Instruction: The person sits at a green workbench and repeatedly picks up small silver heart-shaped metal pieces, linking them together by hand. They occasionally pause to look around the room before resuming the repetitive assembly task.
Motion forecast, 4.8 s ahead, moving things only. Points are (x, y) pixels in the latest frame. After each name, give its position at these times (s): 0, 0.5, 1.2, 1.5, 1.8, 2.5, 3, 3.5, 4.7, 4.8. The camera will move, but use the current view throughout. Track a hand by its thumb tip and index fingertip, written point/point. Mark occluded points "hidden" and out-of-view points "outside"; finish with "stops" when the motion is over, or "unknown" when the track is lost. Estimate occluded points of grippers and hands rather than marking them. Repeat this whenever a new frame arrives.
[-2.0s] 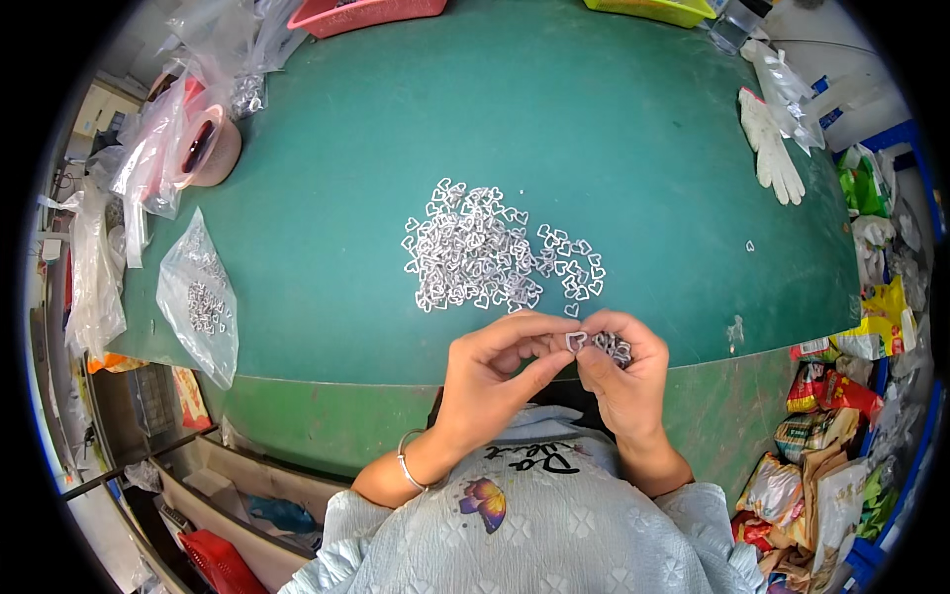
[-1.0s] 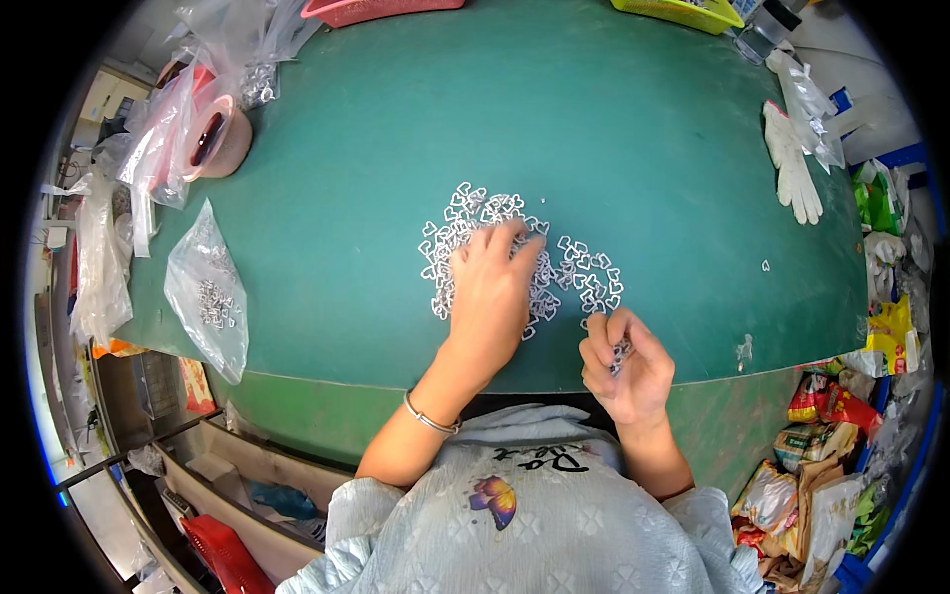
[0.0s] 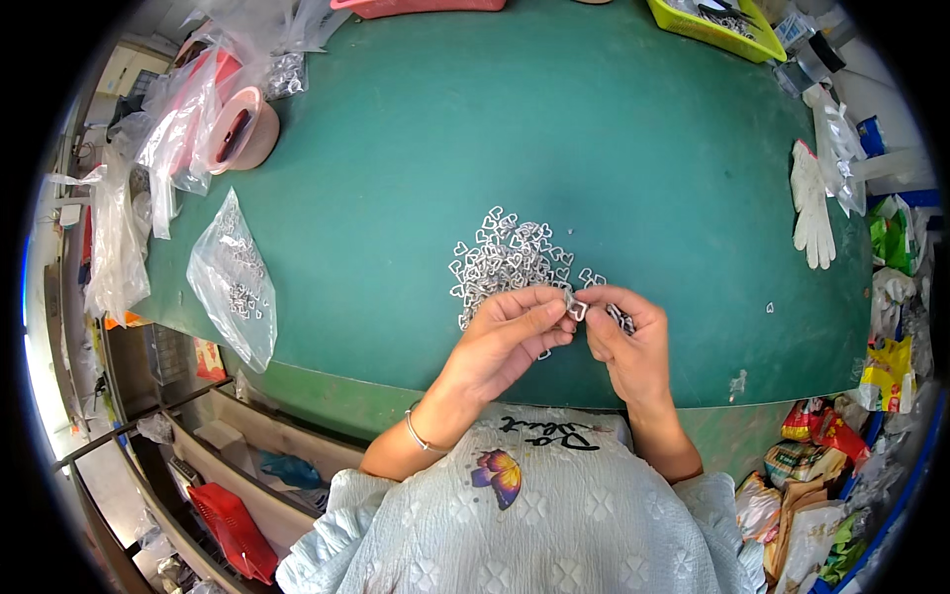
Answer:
bunch of silver heart pieces: (620, 319) (632, 337) (628, 351) (627, 358) (631, 367) (600, 355) (593, 358) (589, 361) (581, 413) (581, 412)
silver heart piece: (576, 309) (585, 324) (580, 334) (581, 357) (582, 363) hidden hidden hidden hidden hidden
silver heart piece: hidden hidden hidden hidden hidden hidden hidden (529, 359) (544, 404) (544, 403)
left hand: (554, 307)/(570, 302) (551, 321)/(576, 316) (554, 346)/(573, 342) (557, 363)/(574, 356) (555, 362)/(576, 356) (466, 305)/(465, 288) (514, 274)/(522, 251) (506, 351)/(537, 354) (526, 411)/(537, 380) (527, 411)/(538, 378)
right hand: (588, 313)/(579, 295) (594, 326)/(588, 313) (607, 336)/(587, 318) (593, 349)/(580, 342) (589, 361)/(585, 354) (609, 336)/(596, 333) (610, 325)/(583, 331) (564, 367)/(562, 338) (543, 410)/(540, 389) (543, 409)/(540, 389)

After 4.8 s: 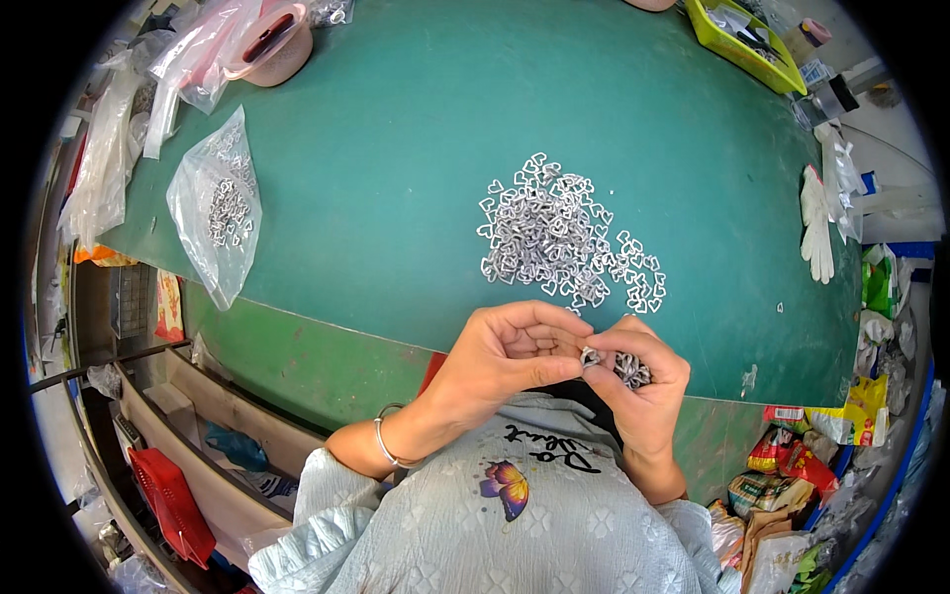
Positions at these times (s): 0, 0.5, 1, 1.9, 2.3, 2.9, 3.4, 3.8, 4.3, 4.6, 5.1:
bunch of silver heart pieces: (631, 370) (631, 353) (628, 335) (621, 334) (618, 345) (618, 337) (625, 332) (619, 336) (605, 321) (605, 334) (605, 353)
silver heart piece: hidden hidden hidden (584, 322) (610, 324) (585, 319) hidden hidden hidden hidden hidden
silver heart piece: hidden hidden hidden hidden hidden hidden hidden hidden (555, 312) (573, 331) (569, 339)
left hand: (573, 363)/(586, 326) (523, 274)/(524, 239) (527, 266)/(535, 251) (566, 313)/(582, 311) (575, 338)/(587, 330) (565, 326)/(577, 323) (495, 288)/(492, 262) (498, 267)/(493, 255) (528, 309)/(546, 307) (544, 325)/(563, 332) (552, 345)/(563, 339)
right hand: (582, 368)/(587, 338) (650, 324)/(630, 337) (646, 304)/(620, 322) (573, 336)/(581, 302) (599, 323)/(594, 309) (576, 329)/(582, 301) (633, 307)/(603, 299) (629, 297)/(611, 319) (574, 328)/(567, 295) (569, 342)/(561, 313) (559, 351)/(566, 315)

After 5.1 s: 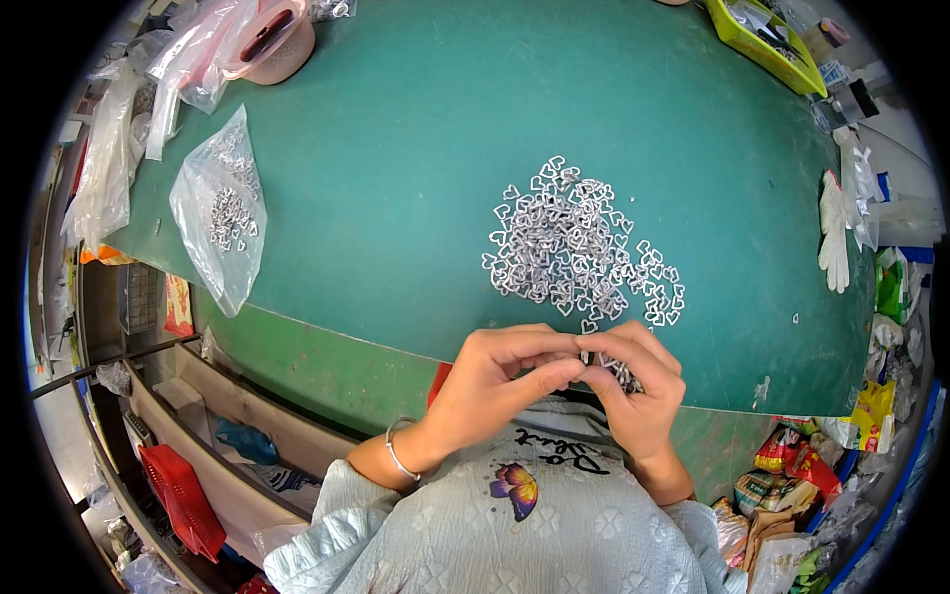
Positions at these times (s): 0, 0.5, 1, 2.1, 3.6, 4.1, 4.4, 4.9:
bunch of silver heart pieces: (622, 374) (618, 364) (632, 340) (628, 372) (627, 404) (626, 380) (617, 375) (613, 384)
silver heart piece: hidden hidden hidden hidden hidden hidden (538, 294) (588, 361)
left hand: (568, 365)/(579, 358) (563, 333)/(591, 338) (516, 287)/(505, 245) (543, 308)/(545, 289) (585, 403)/(595, 381) (511, 285)/(516, 266) (530, 305)/(533, 290) (569, 365)/(576, 348)
right hand: (576, 369)/(583, 334) (584, 349)/(590, 321) (663, 315)/(620, 313) (639, 324)/(614, 324) (609, 379)/(598, 390) (651, 348)/(622, 356) (625, 336)/(598, 332) (595, 365)/(576, 348)

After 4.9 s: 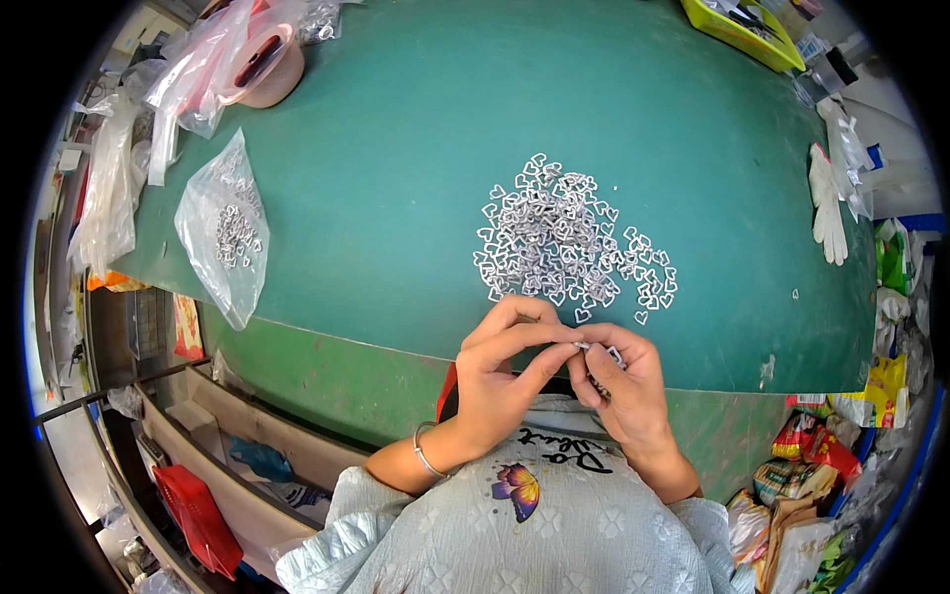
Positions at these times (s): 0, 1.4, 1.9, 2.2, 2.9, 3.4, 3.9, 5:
bunch of silver heart pieces: (609, 367) (621, 357) (621, 343) (622, 342) (622, 354) (619, 358) (620, 367) (603, 362)
left hand: (563, 351)/(569, 333) (557, 352)/(568, 338) (514, 280)/(510, 262) (509, 272)/(510, 262) (569, 355)/(581, 356) (571, 363)/(583, 362) (575, 360)/(587, 357) (584, 367)/(593, 332)
right hand: (588, 349)/(569, 335) (595, 348)/(582, 334) (646, 309)/(624, 324) (639, 304)/(620, 323) (589, 353)/(580, 337) (579, 371)/(578, 340) (569, 373)/(575, 341) (599, 332)/(582, 336)

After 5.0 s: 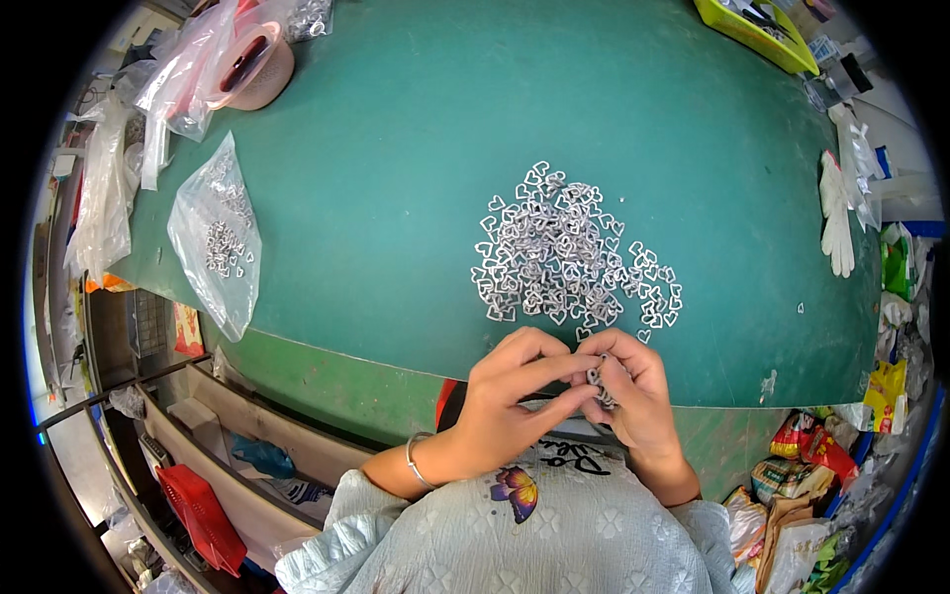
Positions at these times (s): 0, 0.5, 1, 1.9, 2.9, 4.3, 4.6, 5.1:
bunch of silver heart pieces: (603, 388) (609, 373) (615, 353) (617, 366) (616, 370) (626, 362) stops
silver heart piece: hidden hidden hidden (531, 276) (559, 338) (590, 352) stops
left hand: (583, 392)/(594, 358) (578, 372)/(587, 342) (528, 284)/(526, 263) (520, 291)/(519, 271) (555, 352)/(548, 323) (570, 355)/(580, 339) (575, 361)/(578, 340) (574, 363)/(576, 317)
right hand: (600, 358)/(582, 360) (595, 350)/(581, 363) (618, 324)/(592, 318) (588, 377)/(574, 332) (582, 375)/(578, 331) (585, 357)/(584, 332) stops

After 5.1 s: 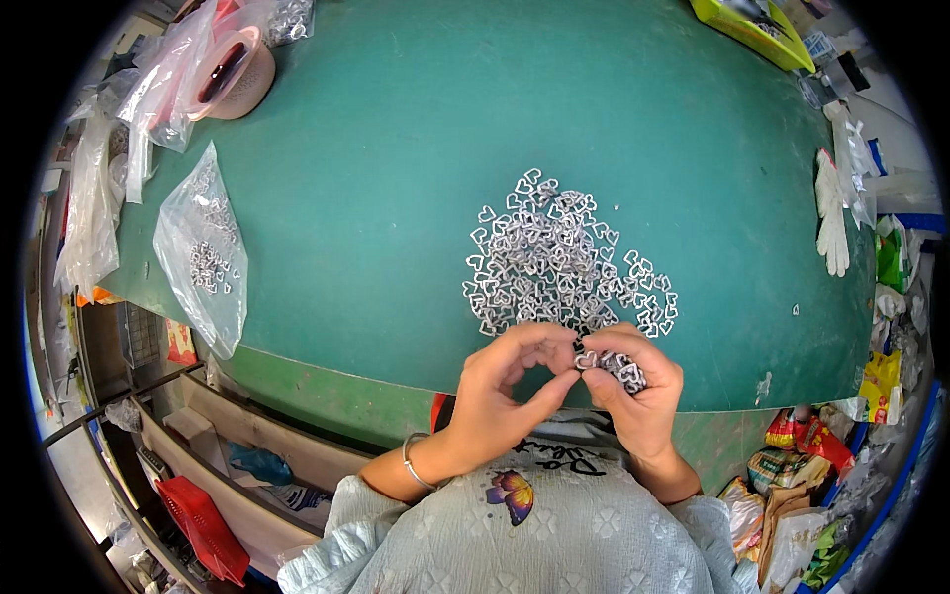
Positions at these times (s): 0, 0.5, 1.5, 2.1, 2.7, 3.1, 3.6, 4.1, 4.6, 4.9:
bunch of silver heart pieces: (622, 371) (580, 385) (216, 289) hidden hidden hidden hidden hidden hidden hidden
silver heart piece: hidden hidden hidden hidden hidden hidden (614, 338) (636, 353) (614, 356) hidden
silver heart piece: hidden hidden hidden hidden hidden hidden hidden (593, 349) (563, 346) (548, 354)
left hand: (570, 379)/(572, 334) (560, 324)/(613, 334) (197, 287)/(203, 272) (461, 289)/(429, 228) (509, 261)/(522, 245) (594, 345)/(607, 301) (600, 350)/(614, 324) (577, 341)/(597, 347) (603, 371)/(614, 339) (547, 327)/(563, 345)
right hand: (581, 374)/(586, 345) (547, 380)/(556, 363) (598, 339)/(597, 327) (609, 362)/(641, 295) (619, 304)/(628, 295) (621, 322)/(618, 313) (628, 344)/(614, 337) (647, 355)/(625, 374) (634, 347)/(616, 372) (616, 320)/(615, 315)

